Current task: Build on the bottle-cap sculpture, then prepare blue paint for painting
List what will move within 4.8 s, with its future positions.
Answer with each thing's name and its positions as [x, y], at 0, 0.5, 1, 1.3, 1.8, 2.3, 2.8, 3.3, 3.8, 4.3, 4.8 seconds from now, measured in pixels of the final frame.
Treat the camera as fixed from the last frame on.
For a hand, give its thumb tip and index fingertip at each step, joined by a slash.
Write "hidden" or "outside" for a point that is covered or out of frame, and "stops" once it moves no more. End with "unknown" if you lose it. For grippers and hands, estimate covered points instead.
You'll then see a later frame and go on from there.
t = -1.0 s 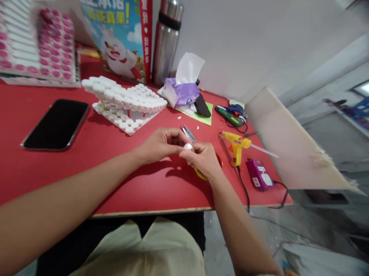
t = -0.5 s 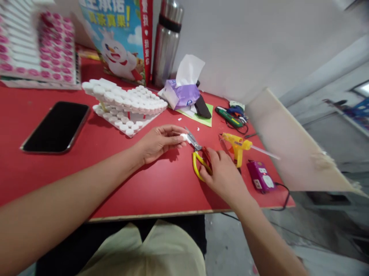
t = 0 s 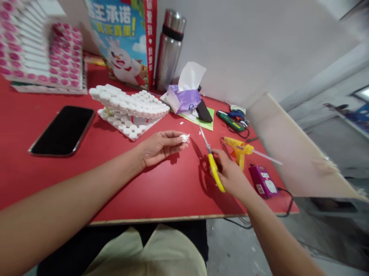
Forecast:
scissors with yellow and red handles: [211, 157] [210, 164] [204, 163] [201, 162] [202, 163] [198, 159] stops
small white round cap-like piece: [185, 138] [185, 139] [188, 143] [187, 143] [187, 143] [190, 144] [191, 146] [186, 137] [183, 136] [183, 137] [185, 139]
yellow hot glue gun: [239, 149] [239, 149] [239, 149] [239, 149] [239, 149] [239, 149] [239, 149] [239, 149] [237, 147] [235, 149] [224, 152]
left hand: [183, 140]/[184, 136] [185, 142]/[184, 137] [190, 145]/[186, 140] [191, 145]/[186, 141] [189, 144]/[186, 140] [189, 146]/[191, 139] [193, 150]/[194, 136] [188, 137]/[188, 132] [180, 138]/[186, 131] [181, 138]/[185, 134] [184, 140]/[188, 136]
right hand: [210, 166]/[209, 152] [194, 177]/[207, 157] [190, 174]/[202, 155] [187, 173]/[200, 154] [193, 164]/[201, 157] [200, 164]/[203, 157] [209, 151]/[213, 170] [221, 152]/[216, 148] [226, 153]/[231, 157] [227, 149]/[220, 157] [215, 153]/[214, 176]

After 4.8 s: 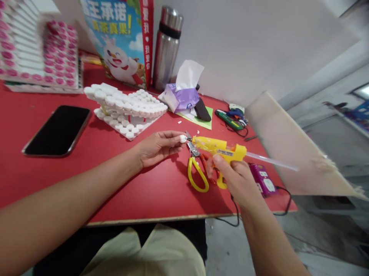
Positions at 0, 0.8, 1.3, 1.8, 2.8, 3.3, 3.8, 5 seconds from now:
small white round cap-like piece: [183, 139] [183, 137] [182, 138] [182, 137] [189, 146] [190, 162] [183, 187] [149, 121]
yellow hot glue gun: [221, 152] [220, 152] [220, 151] [221, 152] [235, 153] [239, 153] stops
left hand: [182, 140]/[185, 135] [181, 138]/[184, 134] [180, 139]/[184, 134] [179, 139]/[184, 134] [191, 150]/[191, 143] [190, 166]/[198, 151] [180, 194]/[208, 165] [162, 164]/[157, 171]

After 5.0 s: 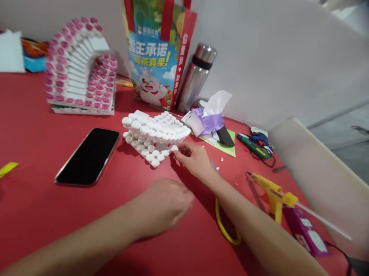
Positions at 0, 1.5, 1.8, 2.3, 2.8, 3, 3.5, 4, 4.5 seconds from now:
left hand: [189, 203]/[182, 210] [181, 198]/[180, 207] [182, 197]/[180, 206] [183, 193]/[179, 203] [172, 162]/[174, 153] [173, 164]/[174, 154] [173, 162]/[172, 153] [167, 159]/[170, 150] [166, 160]/[169, 154]
right hand: [175, 151]/[174, 152] [174, 152]/[170, 147] [176, 153]/[169, 147] [178, 153]/[170, 146] [193, 156]/[189, 157] [198, 160]/[193, 162] [203, 165]/[197, 167] [187, 161]/[177, 145] [183, 161]/[171, 150]

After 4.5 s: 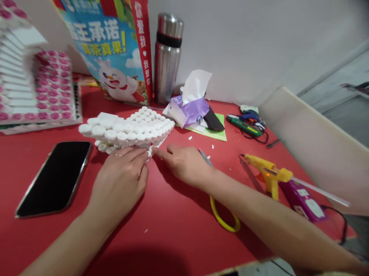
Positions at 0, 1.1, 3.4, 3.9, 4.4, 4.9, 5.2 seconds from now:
white tissue sheet: [196, 85] [196, 85] [206, 70] [244, 73] [196, 155] [202, 205] [206, 185]
left hand: [146, 162]/[152, 154] [147, 162]/[152, 153] [201, 189]/[202, 191] [198, 179]/[202, 179] [171, 144]/[188, 135] [198, 190]/[195, 177] [199, 175]/[190, 167]
right hand: [169, 158]/[154, 149] [163, 163]/[154, 158] [202, 69]/[198, 76] [251, 66]/[243, 78] [216, 160]/[214, 149] [245, 140]/[207, 155] [210, 168]/[214, 165]

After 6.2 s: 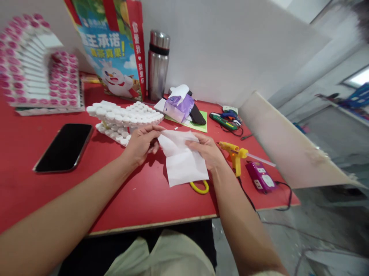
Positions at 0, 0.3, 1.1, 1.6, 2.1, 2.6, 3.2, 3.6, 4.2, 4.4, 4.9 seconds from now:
white tissue sheet: [183, 157] [182, 157] [180, 158] [181, 157] [183, 155] [185, 155] [186, 155] [186, 151] [194, 171] [194, 170] [197, 175]
left hand: [164, 134]/[163, 132] [159, 131]/[160, 131] [171, 134]/[167, 136] [173, 140]/[170, 138] [165, 134]/[171, 135] [173, 142]/[174, 139] [172, 142]/[173, 142] [169, 140]/[170, 138] [176, 148]/[177, 146] [175, 141]/[175, 143] [175, 146]/[173, 145]
right hand: [185, 144]/[182, 136] [188, 143]/[184, 139] [185, 137]/[184, 140] [182, 143]/[188, 140] [192, 145]/[188, 141] [193, 145]/[189, 142] [185, 146]/[184, 141] [189, 148]/[184, 143] [172, 153]/[171, 153] [174, 150]/[173, 151] [173, 147]/[173, 151]

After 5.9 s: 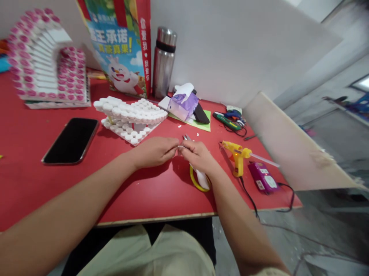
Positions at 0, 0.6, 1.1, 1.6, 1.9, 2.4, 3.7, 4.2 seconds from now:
white tissue sheet: [199, 173] [195, 174] [198, 177] [194, 178] [195, 175] [195, 175] [196, 171] [195, 174]
left hand: [177, 149]/[173, 154] [175, 145]/[172, 153] [178, 144]/[173, 152] [178, 142]/[174, 151] [174, 142]/[175, 150] [175, 143]/[174, 145] [182, 143]/[185, 142] [178, 140]/[181, 143]
right hand: [180, 149]/[183, 156] [178, 150]/[178, 155] [179, 146]/[179, 148] [179, 143]/[181, 149] [178, 142]/[176, 147] [179, 141]/[177, 144] [181, 139]/[182, 142] [179, 138]/[179, 143]

